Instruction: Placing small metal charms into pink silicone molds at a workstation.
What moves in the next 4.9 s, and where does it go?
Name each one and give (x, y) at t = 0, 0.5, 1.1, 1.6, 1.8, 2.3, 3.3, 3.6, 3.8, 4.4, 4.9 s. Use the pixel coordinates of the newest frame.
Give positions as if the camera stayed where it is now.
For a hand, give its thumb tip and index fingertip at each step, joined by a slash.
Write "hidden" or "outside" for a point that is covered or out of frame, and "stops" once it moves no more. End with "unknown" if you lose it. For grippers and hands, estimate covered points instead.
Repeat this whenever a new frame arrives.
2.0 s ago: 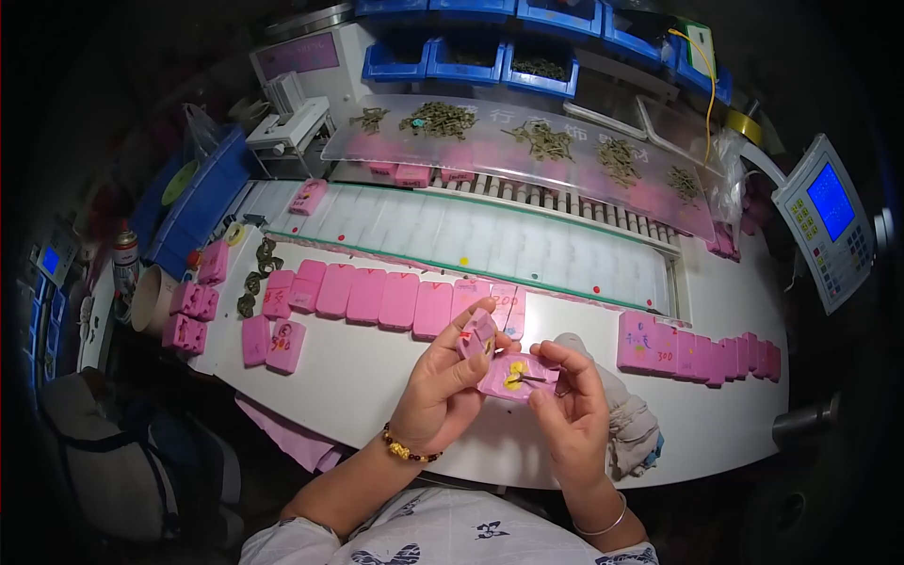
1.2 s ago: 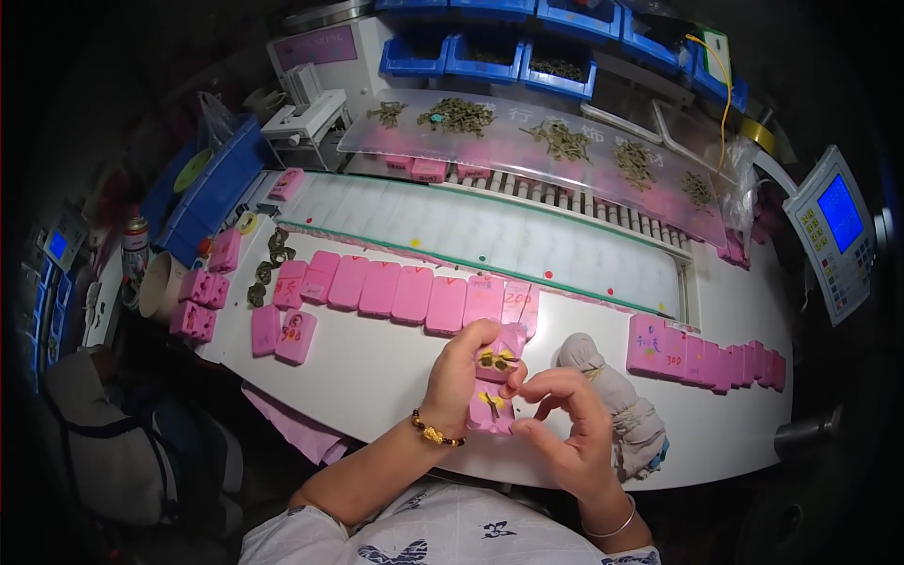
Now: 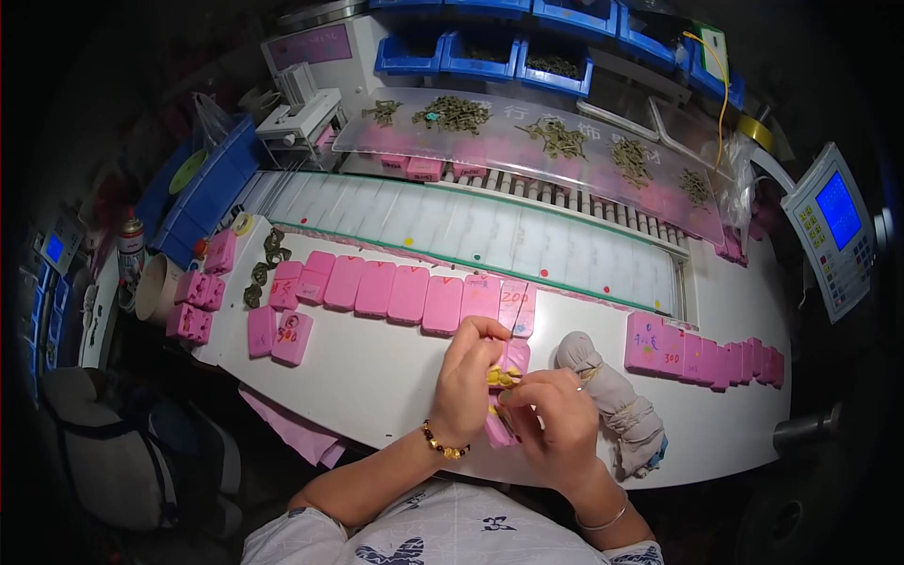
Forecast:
pink silicone mold with two cavities: (504, 393) (480, 372) (540, 404) (516, 409) (517, 406) (480, 366) (476, 378) (467, 340) (526, 374) (516, 313) (371, 191)
tied cloth powder bag: (616, 404) (616, 404) (616, 404) (616, 404) (616, 404) (616, 404) (567, 401) (603, 378) (620, 399) stops
Y-shaped dark green sprue: (500, 415) (489, 392) hidden hidden hidden (553, 375) stops
left hand: (487, 345)/(500, 337) (464, 349)/(461, 324) (550, 398)/(543, 361) (505, 335)/(522, 362) (487, 329)/(510, 350) (459, 288)/(503, 319) (447, 326)/(466, 307) (461, 295)/(477, 303) (516, 345)/(508, 339) (521, 332)/(512, 299) (396, 205)/(380, 196)
right hand: (513, 405)/(517, 397) (514, 403)/(525, 380) (553, 407)/(543, 377) (511, 405)/(531, 359) (515, 412)/(519, 403) (586, 384)/(606, 329) (564, 426)/(524, 390) (601, 390)/(585, 346) (542, 397)/(552, 345) (545, 354)/(552, 329) (505, 437)/(501, 406)

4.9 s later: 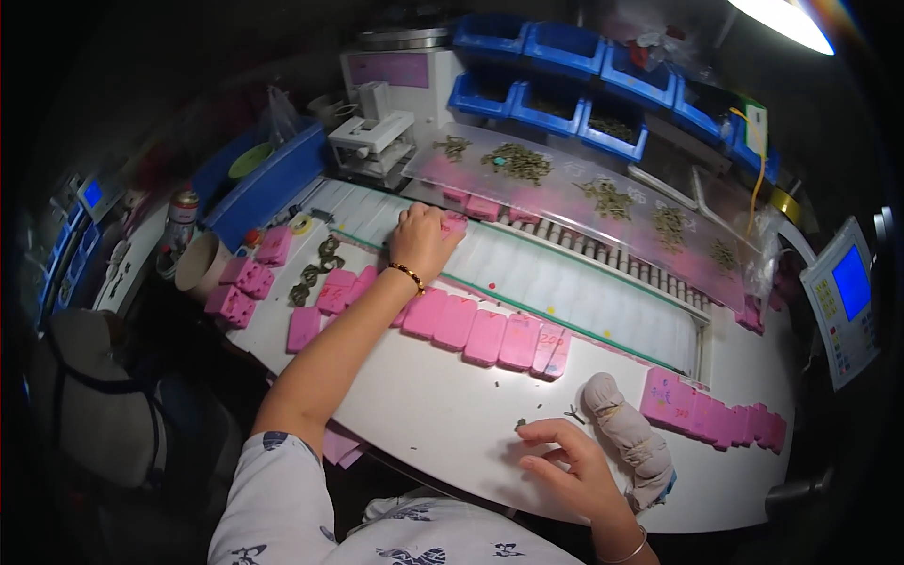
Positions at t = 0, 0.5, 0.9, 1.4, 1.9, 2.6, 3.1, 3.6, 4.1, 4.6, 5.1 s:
pink silicone mold with two cavities: (451, 223) (415, 223) (415, 223) (415, 223) (415, 223) (415, 223) (415, 223) (415, 223) (415, 223) hidden hidden
pink silicone mold marked 500: (348, 340) (353, 340) (515, 423) (541, 446) (546, 417) (518, 431) (524, 438) (504, 454) (516, 461) (524, 456) (532, 451)
small dark green charm: hidden hidden hidden hidden (520, 418) (513, 414) (519, 429) (566, 406) (553, 420) (547, 451) (546, 427)
left hand: (452, 236)/(438, 225) (360, 357)/(345, 319) (504, 450)/(524, 400) (520, 474)/(549, 410) (520, 440)/(527, 383) (517, 368)/(528, 394) (527, 384)/(528, 411) (534, 394)/(545, 417) (543, 441)/(546, 436) (533, 447)/(540, 442) (534, 438)/(539, 426)
right hand: (524, 464)/(525, 435) (517, 472)/(517, 446) (521, 467)/(534, 430) (522, 474)/(535, 426) (564, 447)/(576, 398) (527, 454)/(541, 424) (519, 442)/(534, 423) (565, 446)/(571, 442) (555, 457)/(554, 448) (549, 458)/(558, 453) (553, 440)/(562, 427)

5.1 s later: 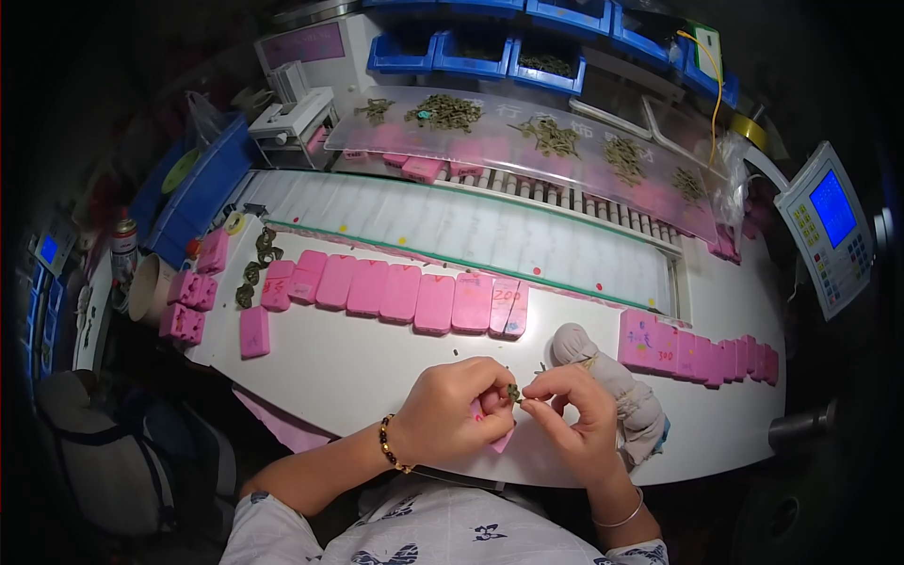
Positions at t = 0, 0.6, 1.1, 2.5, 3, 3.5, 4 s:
left hand: (504, 408)/(506, 395) (508, 410)/(510, 400) (495, 388)/(496, 381) (512, 391)/(515, 378) (514, 394)/(517, 386) (515, 395)/(523, 386) (518, 393)/(526, 386)
right hand: (525, 407)/(532, 392) (522, 409)/(527, 406) (527, 394)/(542, 373) (539, 388)/(541, 380) (535, 396)/(536, 389) (528, 396)/(541, 391) (527, 396)/(542, 391)

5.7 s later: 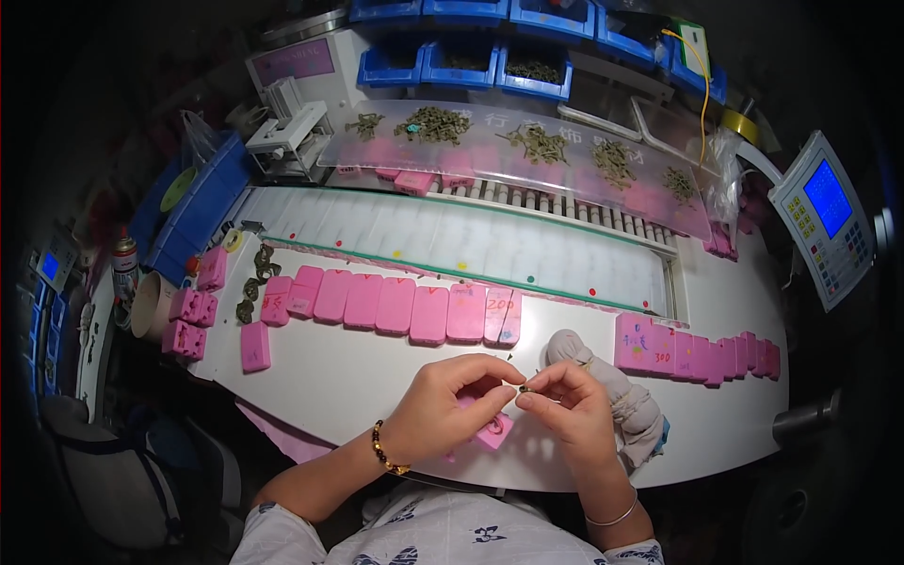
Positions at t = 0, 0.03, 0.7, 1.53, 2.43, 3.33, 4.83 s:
pink silicone mold marked 500: (487, 429) (486, 429) (431, 242) (459, 334) (471, 384) (425, 348) (504, 374)
tied cloth powder bag: (619, 395) (619, 395) (619, 395) (592, 387) (558, 405) (577, 411) (596, 395)
small dark green charm: (523, 388) (521, 388) (459, 198) hidden hidden hidden hidden
left hand: (503, 390)/(513, 381) (505, 392)/(516, 382) (450, 195)/(451, 189) (456, 255)/(503, 288) (456, 345)/(495, 301) (369, 292)/(405, 280) (505, 390)/(494, 370)
right hand: (519, 400)/(528, 385) (520, 401)/(528, 385) (523, 393)/(522, 369) (589, 400)/(578, 347) (553, 425)/(514, 379) (564, 423)/(528, 386) (484, 431)/(493, 352)

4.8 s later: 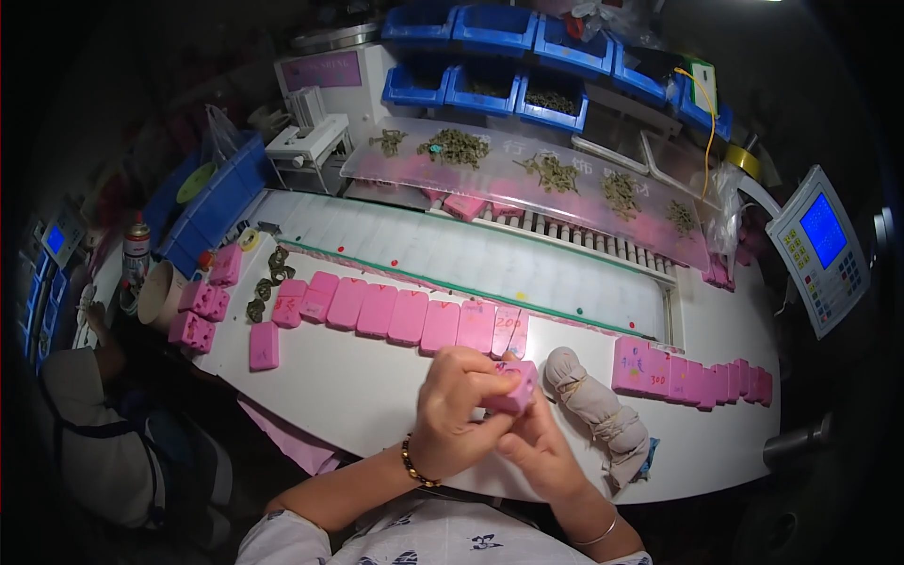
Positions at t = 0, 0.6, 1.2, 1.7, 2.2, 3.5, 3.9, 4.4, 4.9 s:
pink silicone mold marked 500: (514, 387) (551, 388) (552, 420) (528, 439) stops
red and black marker pen: hidden hidden hidden hidden (511, 457) (590, 421) stops
left hand: (515, 402)/(507, 381) (413, 385)/(388, 352) (143, 277)/(133, 279) (104, 258)/(98, 258) (487, 517)/(511, 517) (530, 492)/(530, 465) stops
right hand: (493, 439)/(504, 366) (578, 377)/(539, 361) (564, 408)/(557, 394) (538, 436)/(550, 410) (490, 457)/(507, 409) (553, 417)/(559, 411) stops

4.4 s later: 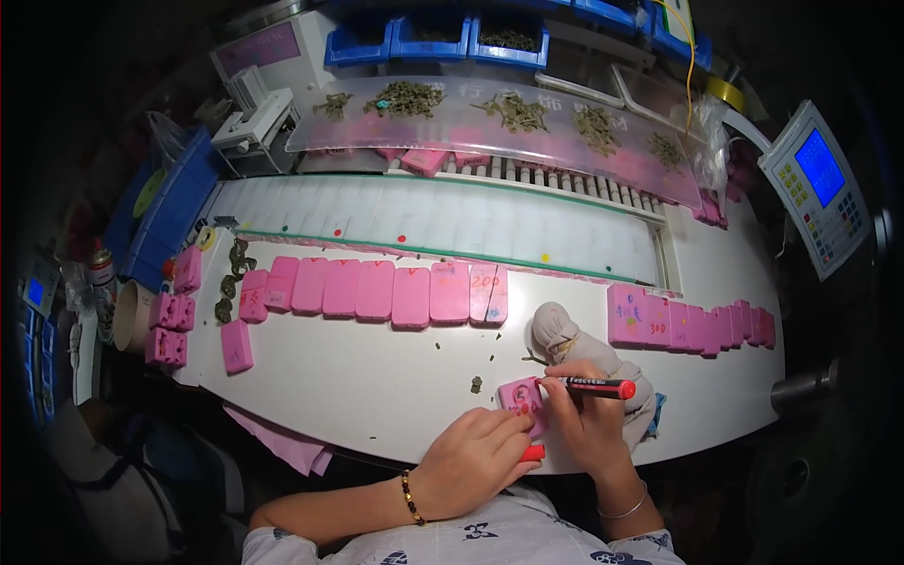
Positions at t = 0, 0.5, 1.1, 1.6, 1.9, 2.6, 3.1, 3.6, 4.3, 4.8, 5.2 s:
pink silicone mold marked 500: (523, 404) (523, 404) (523, 404) (523, 404) (523, 404) (523, 404) (523, 404) (523, 411) (525, 410) (511, 371) (493, 319)
red and black marker pen: (589, 386) (587, 384) (618, 389) (621, 393) (597, 402) (536, 377) (85, 268) hidden hidden hidden hidden
red marker cap: (533, 453) (532, 453) (508, 437) (486, 413) (490, 415) hidden hidden hidden hidden hidden hidden
left hand: (532, 468)/(524, 438) (532, 465)/(525, 441) (513, 453)/(508, 428) (492, 426)/(487, 404) (498, 429)/(501, 398) (492, 414)/(460, 333) (70, 260)/(56, 241) (72, 290)/(67, 284) (89, 290)/(72, 282) (501, 418)/(494, 381) (492, 367)/(477, 329)
right hand: (544, 382)/(554, 376) (543, 384)/(550, 380) (572, 382)/(575, 381) (579, 395)/(581, 387) (547, 416)/(546, 398) (491, 394)/(502, 392) (502, 414)/(492, 353) (538, 438)/(504, 381) (533, 439)/(515, 382) (498, 403)/(513, 331) (660, 296)/(705, 224)

